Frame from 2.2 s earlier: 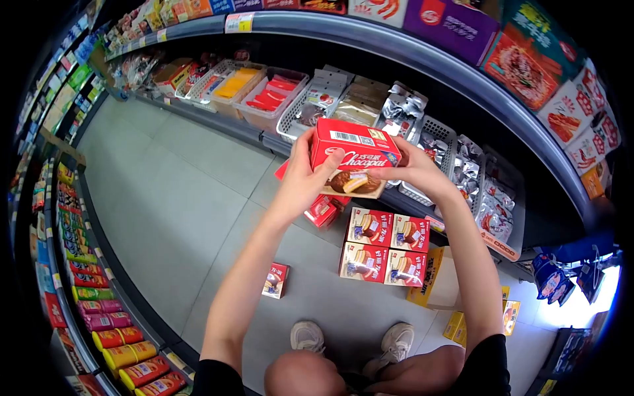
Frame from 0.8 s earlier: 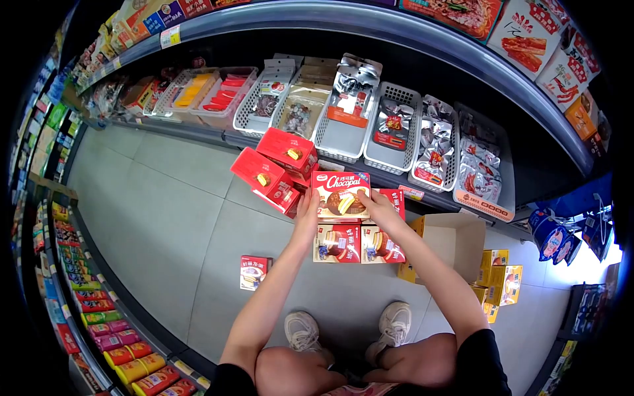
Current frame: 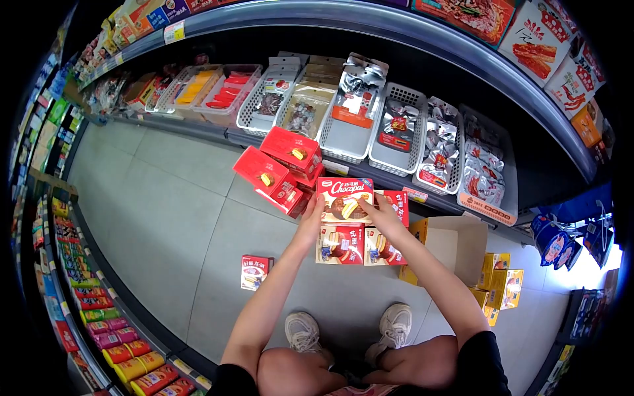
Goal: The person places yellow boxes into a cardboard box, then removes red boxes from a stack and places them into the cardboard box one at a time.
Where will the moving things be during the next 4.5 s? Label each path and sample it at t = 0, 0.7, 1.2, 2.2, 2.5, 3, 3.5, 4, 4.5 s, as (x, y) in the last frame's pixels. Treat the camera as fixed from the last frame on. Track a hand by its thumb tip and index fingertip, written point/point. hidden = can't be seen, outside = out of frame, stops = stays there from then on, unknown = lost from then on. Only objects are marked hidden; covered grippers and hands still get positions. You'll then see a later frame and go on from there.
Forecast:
red Chocopai box: (263, 173) (274, 178) (274, 182) (326, 177) (341, 187) (348, 191) (375, 188) (443, 184) (423, 192)
left hand: (322, 193)/(320, 189) (232, 164)/(230, 162) (230, 165)/(238, 165) (299, 171)/(292, 150) (346, 197)/(313, 166) (370, 209)/(326, 174) (344, 202)/(334, 175) (423, 275)/(419, 231) (410, 257)/(396, 214)
right hand: (360, 197)/(366, 194) (272, 201)/(293, 163) (270, 199)/(290, 163) (375, 177)/(385, 143) (394, 192)/(401, 155) (403, 197)/(409, 161) (418, 185)/(416, 163) (482, 176)/(475, 170) (465, 181)/(460, 175)

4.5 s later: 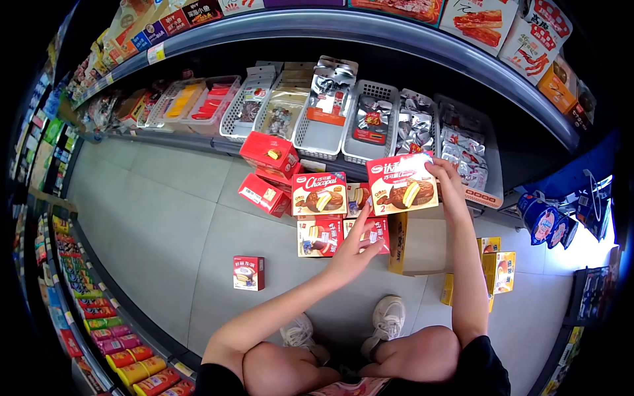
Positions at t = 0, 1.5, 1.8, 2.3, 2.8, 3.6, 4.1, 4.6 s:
red Chocopai box: (403, 183) (405, 175) (369, 182) (317, 177) (347, 208) (383, 193) (382, 193) (377, 196)
left hand: (383, 241)/(366, 202) (377, 233)/(352, 185) (373, 237)/(379, 198) (329, 193)/(299, 173) (321, 184)/(328, 177) (326, 190)/(338, 199) (349, 210)/(348, 202) (364, 233)/(357, 220)
right hand: (432, 163)/(429, 159) (435, 160)/(429, 156) (411, 161)/(401, 162) (400, 160)/(385, 165) (386, 183)/(383, 154) (416, 189)/(410, 167) (413, 189)/(410, 171) (402, 191)/(399, 190)

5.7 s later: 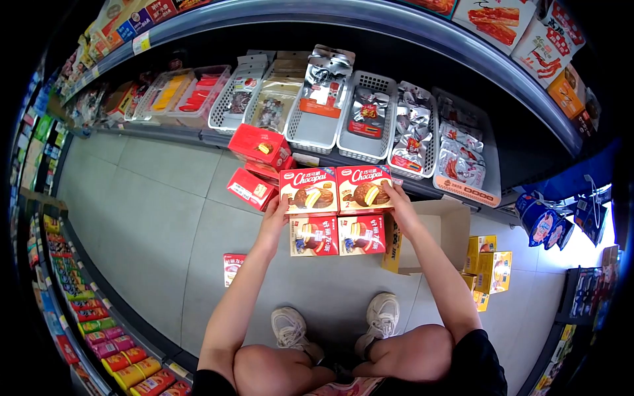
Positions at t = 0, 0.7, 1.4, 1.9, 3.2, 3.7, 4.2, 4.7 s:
red Chocopai box: (308, 190) (308, 190) (309, 194) (301, 213) (194, 233) (216, 221) (221, 222) (223, 223)
red Chocopai box: (365, 188) (366, 187) (368, 190) (374, 207) (264, 243) (248, 269) (259, 229) (257, 230)
left hand: (284, 194)/(286, 192) (280, 192)/(284, 192) (289, 202)/(277, 191) (284, 241)/(275, 214) (182, 248)/(176, 236) (203, 236)/(200, 221) (212, 240)/(202, 221) (252, 279)/(218, 269)
right hand: (387, 181)/(383, 179) (388, 179)/(383, 180) (386, 185)/(389, 179) (395, 209)/(392, 181) (287, 256)/(275, 208) (265, 284)/(262, 258) (267, 246)/(273, 225) (256, 268)/(251, 247)

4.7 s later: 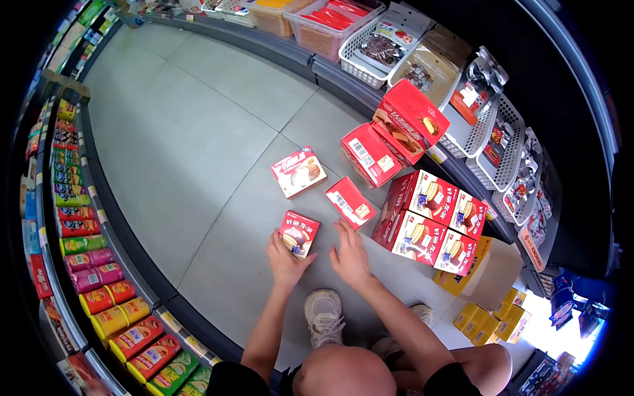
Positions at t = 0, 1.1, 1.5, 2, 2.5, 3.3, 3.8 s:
red Orion pie box: (298, 234) (432, 235) (478, 248) (470, 227) (471, 216) (447, 198) (449, 197)
left hand: (313, 253)/(275, 229) (410, 236)/(389, 199) (484, 239)/(466, 207) (476, 220)/(452, 190) (477, 187)/(447, 167) (445, 197)/(429, 169) (447, 201)/(422, 178)
right hand: (334, 247)/(339, 221) (459, 247)/(457, 192) (502, 251)/(499, 208) (515, 237)/(503, 206) (492, 233)/(482, 209) (473, 209)/(462, 204) (464, 218)/(466, 200)

